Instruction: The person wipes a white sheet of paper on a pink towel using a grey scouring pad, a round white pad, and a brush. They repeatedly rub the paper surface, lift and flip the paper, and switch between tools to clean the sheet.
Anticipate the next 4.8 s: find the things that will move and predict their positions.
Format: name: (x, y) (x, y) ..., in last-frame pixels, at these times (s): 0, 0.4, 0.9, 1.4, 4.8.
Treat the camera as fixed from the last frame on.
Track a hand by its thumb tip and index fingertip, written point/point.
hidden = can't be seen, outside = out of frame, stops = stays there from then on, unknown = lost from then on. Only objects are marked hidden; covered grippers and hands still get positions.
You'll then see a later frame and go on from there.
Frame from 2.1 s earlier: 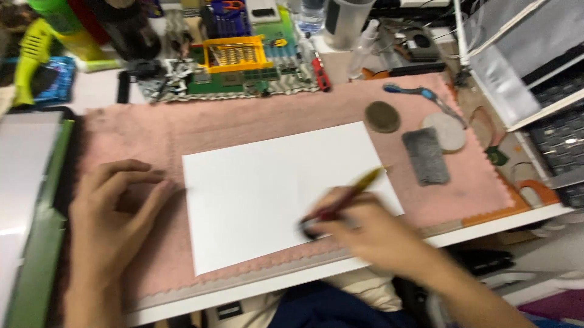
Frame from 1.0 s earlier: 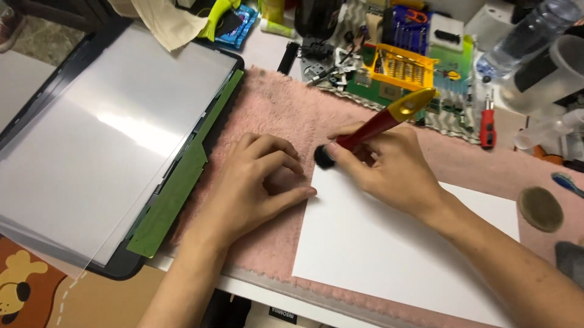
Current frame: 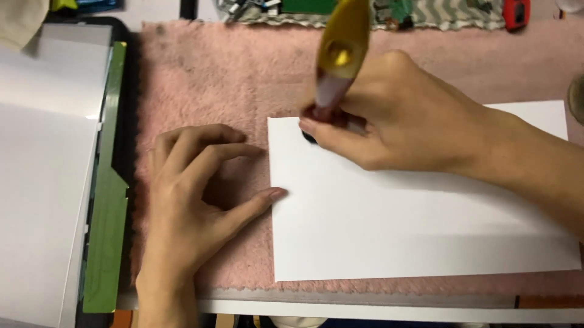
red and gold brush with black bristles: (330, 87) (362, 103) (395, 107) (419, 117) outside
left hand: (283, 195)/(258, 154) (284, 194)/(261, 154) (281, 196)/(262, 158) (266, 163)/(264, 146) unknown
right hand: (304, 128)/(311, 128) (326, 146)/(321, 145) (353, 133)/(335, 127) (363, 135)/(345, 118) (508, 143)/(497, 137)

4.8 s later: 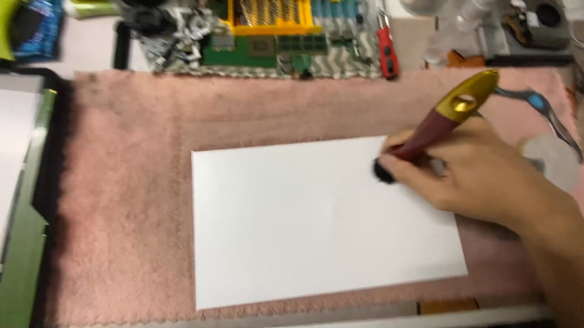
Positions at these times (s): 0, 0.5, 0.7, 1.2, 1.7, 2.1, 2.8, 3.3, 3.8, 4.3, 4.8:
red and gold brush with black bristles: (433, 128) (449, 129) (449, 121) (451, 117) (479, 124) (477, 153) (453, 169) (423, 170) (387, 168) (343, 204) (321, 171)
right hand: (390, 167)/(387, 163) (381, 159)/(371, 152) (390, 143)/(383, 145) (405, 133)/(399, 124) (429, 139)/(418, 143) (426, 189)/(419, 187) (401, 180)/(387, 180) (387, 196)/(381, 201) (347, 182)/(342, 180) (321, 219)/(304, 210) (287, 188)/(284, 183)

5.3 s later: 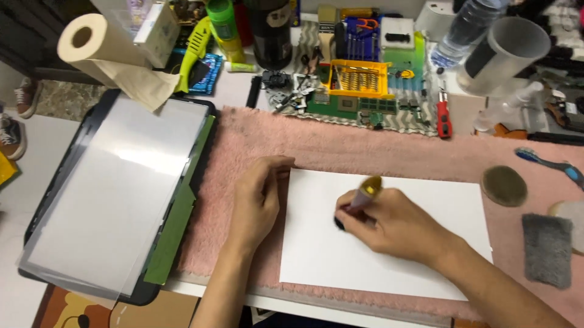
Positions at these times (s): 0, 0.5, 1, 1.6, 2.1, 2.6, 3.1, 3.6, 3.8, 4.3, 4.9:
red and gold brush with black bristles: (359, 201) (336, 197) (317, 197) (315, 227) (340, 227) (358, 245) (378, 244) (408, 236) (421, 250) (429, 251) (444, 257)
left hand: (274, 171)/(293, 160) (270, 169)/(291, 155) (280, 170)/(287, 153) (291, 176)/(292, 157) stops
right hand: (340, 218)/(341, 218) (313, 202)/(303, 200) (301, 206)/(308, 217) (298, 236)/(300, 233) (326, 243)/(330, 253) (330, 259)/(331, 256) (354, 250)/(348, 242) (389, 246)/(396, 257) (391, 265)/(389, 270) (394, 255)/(390, 248) (416, 261)/(405, 259)

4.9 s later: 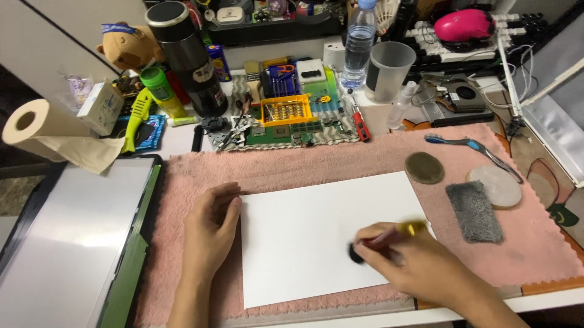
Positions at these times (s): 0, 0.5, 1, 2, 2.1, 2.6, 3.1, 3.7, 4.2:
red and gold brush with black bristles: (385, 240) (401, 230) (432, 227) (457, 234) (457, 246) (406, 234) (385, 240) (325, 250) (271, 257)
right hand: (362, 250)/(357, 253) (372, 241)/(367, 243) (398, 235)/(392, 235) (431, 245)/(442, 257) (409, 251)/(405, 248) (385, 243)/(389, 242) (362, 259)/(361, 258) (300, 265)/(294, 258) (257, 274)/(254, 263)

